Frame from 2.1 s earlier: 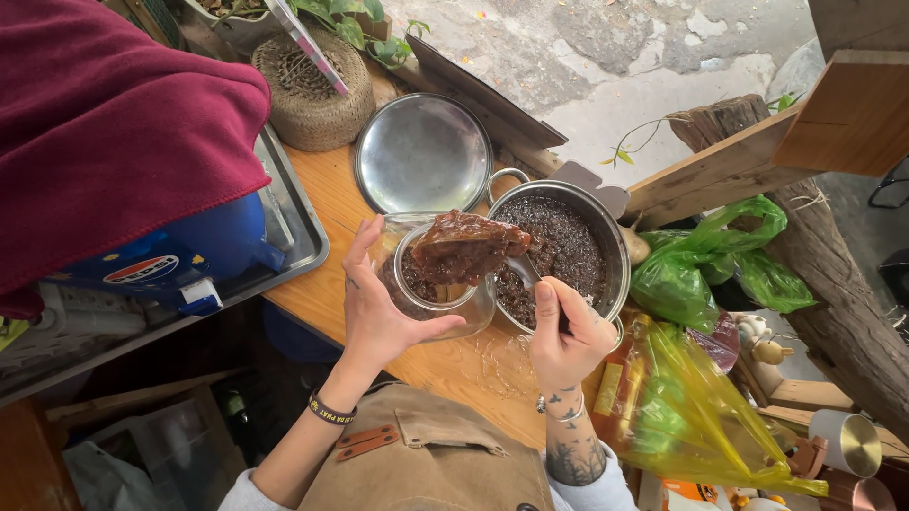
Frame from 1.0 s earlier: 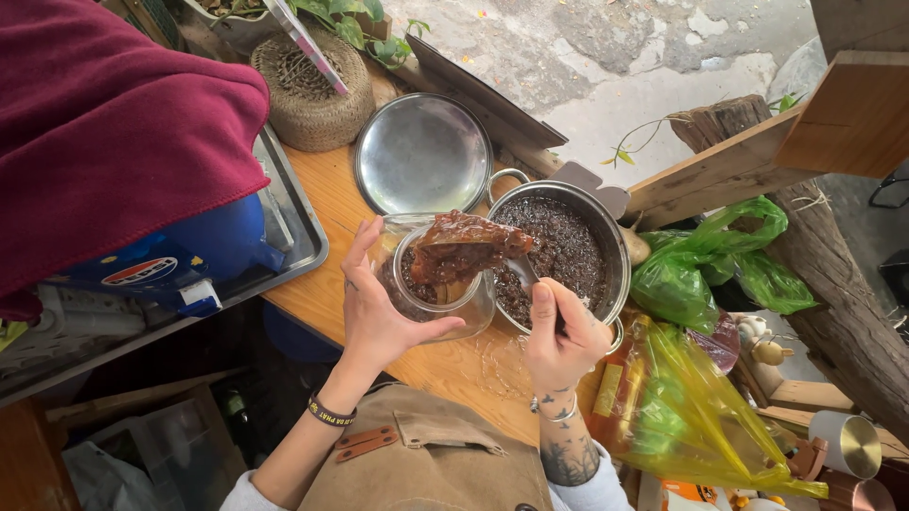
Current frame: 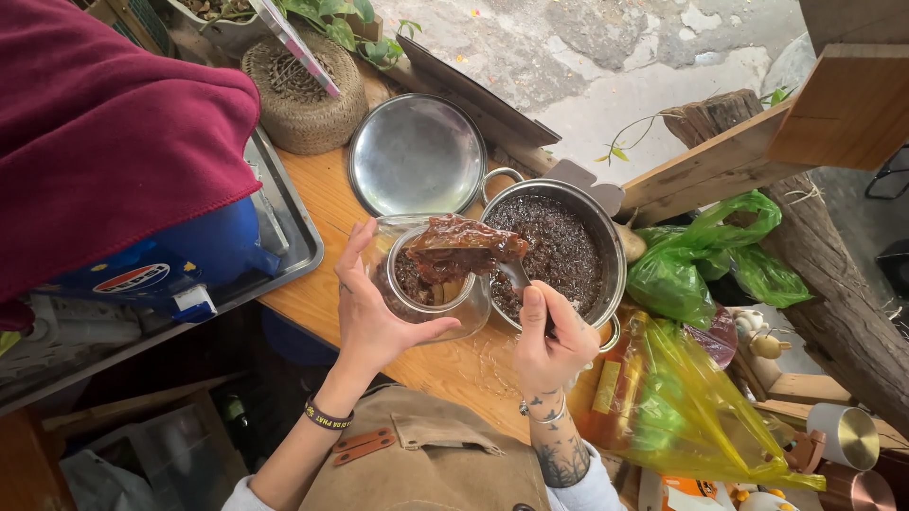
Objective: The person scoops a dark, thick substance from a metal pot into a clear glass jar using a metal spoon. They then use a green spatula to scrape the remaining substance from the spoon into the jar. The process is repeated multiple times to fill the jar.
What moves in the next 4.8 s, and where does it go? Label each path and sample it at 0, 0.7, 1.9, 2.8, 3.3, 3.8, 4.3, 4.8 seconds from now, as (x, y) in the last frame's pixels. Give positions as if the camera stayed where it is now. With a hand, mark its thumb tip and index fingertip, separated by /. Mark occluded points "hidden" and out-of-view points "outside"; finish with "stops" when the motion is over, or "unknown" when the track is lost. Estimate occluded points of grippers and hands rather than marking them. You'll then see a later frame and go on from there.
metal ladle spoon: (491, 253) (491, 251) (500, 253) (497, 251) (489, 258) (477, 262) (470, 265) (465, 264)
right hand: (535, 286)/(521, 288) (537, 285)/(523, 288) (543, 286)/(526, 289) (541, 284)/(527, 289) (527, 287)/(519, 288) (516, 295)/(514, 288) (508, 297)/(508, 288) (503, 300)/(506, 288)

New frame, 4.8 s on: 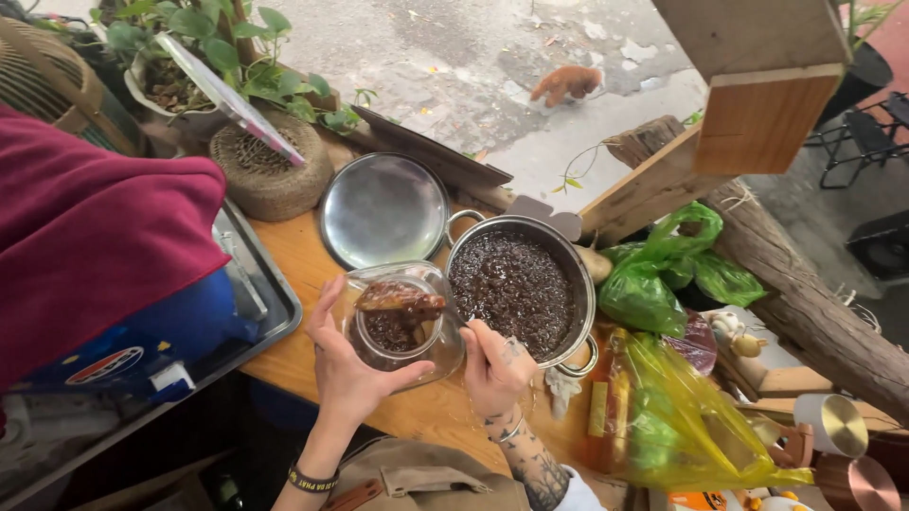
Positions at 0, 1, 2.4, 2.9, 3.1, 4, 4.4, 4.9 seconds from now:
metal ladle spoon: (426, 305) (427, 307) (431, 309) (436, 308) (432, 307) (438, 310) (446, 309) (524, 262)
right hand: (466, 334)/(468, 323) (463, 332)/(462, 333) (471, 332)/(470, 333) (478, 329)/(477, 328) (489, 340)/(482, 328) (480, 329)/(479, 326) (485, 326)/(485, 327) (555, 294)/(563, 307)

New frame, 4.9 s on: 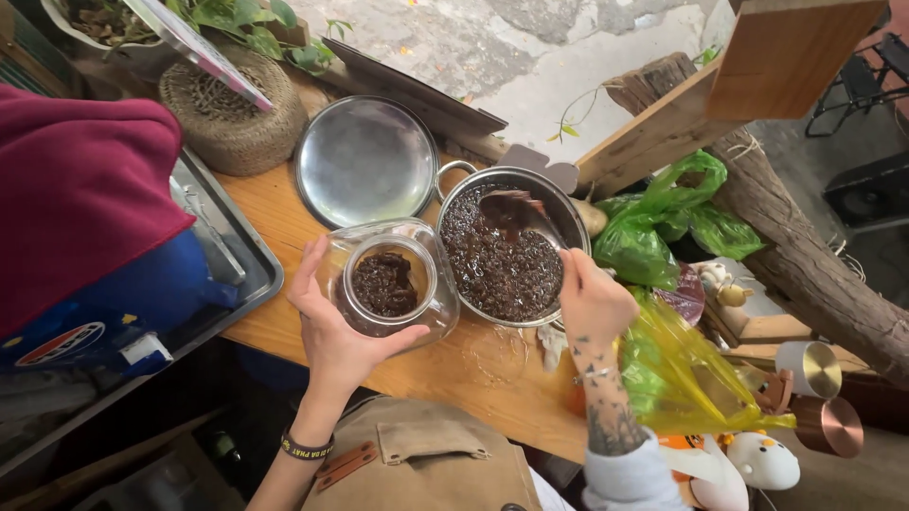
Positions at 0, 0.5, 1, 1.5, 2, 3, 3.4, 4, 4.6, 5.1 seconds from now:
metal ladle spoon: (528, 216) (510, 250) (506, 272) (512, 278) (514, 282) (548, 267) (590, 242) (720, 137) (763, 66) (769, 66)
right hand: (561, 250)/(568, 263) (550, 270)/(560, 276) (538, 285)/(542, 286) (529, 275)/(537, 283) (533, 268)/(549, 273) (586, 252)/(594, 258) (636, 229)/(652, 247) (809, 125)/(801, 143) (876, 44)/(868, 78) (899, 44)/(867, 60)

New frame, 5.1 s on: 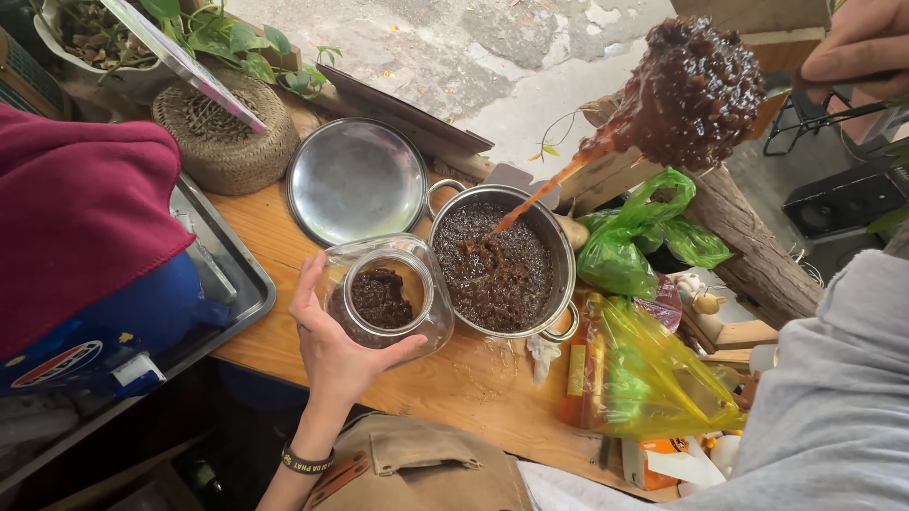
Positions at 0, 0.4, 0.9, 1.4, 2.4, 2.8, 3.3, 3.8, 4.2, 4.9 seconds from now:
metal ladle spoon: (724, 91) (665, 136) (637, 173) (611, 96) (444, 231) (456, 234) (445, 264) (443, 267) (436, 268) (431, 262)
left hand: (424, 336)/(320, 270) (422, 336)/(317, 272) (421, 336)/(317, 271) (422, 335)/(308, 266) (423, 339)/(305, 269) (423, 338)/(307, 267) (426, 342)/(330, 257) (422, 331)/(350, 260) (421, 329)/(350, 260) (401, 374)/(281, 295)
right hand: (830, 73)/(805, 86) (742, 119)/(736, 143) (709, 160)/(699, 172) (755, 45)/(717, 62) (501, 234)/(494, 241) (508, 241)/(499, 249) (494, 266)/(488, 275) (489, 271)/(482, 280) (482, 276)/(476, 281) (478, 281)/(473, 276)

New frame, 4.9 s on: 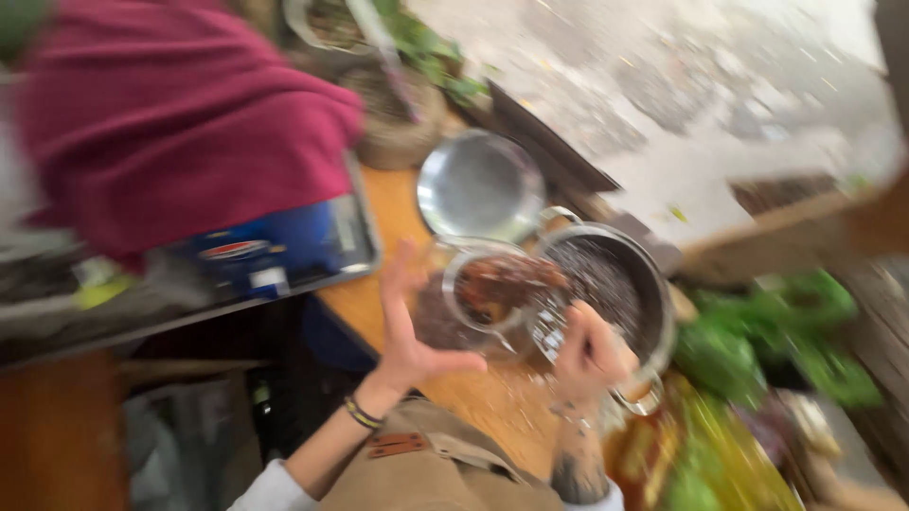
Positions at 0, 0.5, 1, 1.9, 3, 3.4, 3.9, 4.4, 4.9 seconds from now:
metal ladle spoon: (537, 281) (550, 261) (553, 259) (565, 269) (540, 273) stops
lime green spatula: (102, 288) (102, 288) (86, 265) (130, 426) (404, 329) (409, 320) stops
left hand: (481, 370)/(407, 262) (2, 337)/outside (61, 282)/(75, 280) outside/(68, 411) (328, 328)/(390, 321) (319, 323)/(399, 312) (328, 323)/(388, 303) (336, 327)/(390, 305) (328, 329)/(385, 307)
right hand: (577, 315)/(573, 309) (583, 297)/(573, 305) (587, 299)/(577, 308) (585, 310)/(573, 317) (575, 316)/(573, 311) (583, 321)/(579, 321) stops

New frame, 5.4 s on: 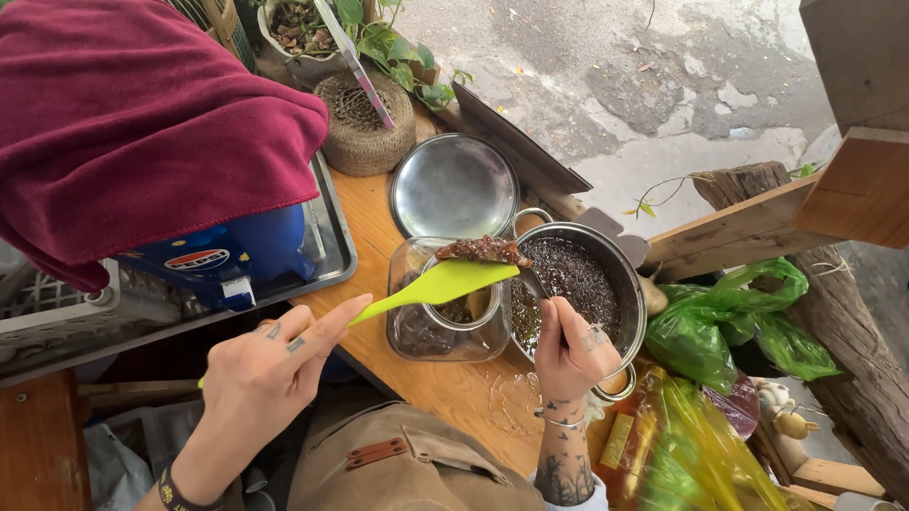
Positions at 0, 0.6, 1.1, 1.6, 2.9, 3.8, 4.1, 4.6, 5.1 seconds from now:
metal ladle spoon: (511, 263) (506, 267) (503, 268) (508, 269) (682, 288) (593, 275) (596, 293) (575, 322) (571, 325)
lime green spatula: (389, 302) (390, 307) (391, 320) (393, 313) (405, 305) (407, 276) (406, 293) (412, 291) (417, 287)
left hand: (311, 323)/(359, 296) (333, 334)/(366, 304) (328, 350)/(362, 314) (330, 343)/(363, 308) (343, 334)/(376, 304) (411, 328)/(397, 350) (418, 335)/(401, 354) (423, 333)/(406, 353) (424, 332)/(410, 353)
right hand: (551, 303)/(546, 308) (550, 307)/(550, 304) (545, 307)/(544, 306) (552, 310)/(549, 307) (690, 337)/(688, 335) (616, 298)/(625, 328) (650, 319)/(646, 311) (641, 353)/(624, 341) (597, 322)/(623, 341)

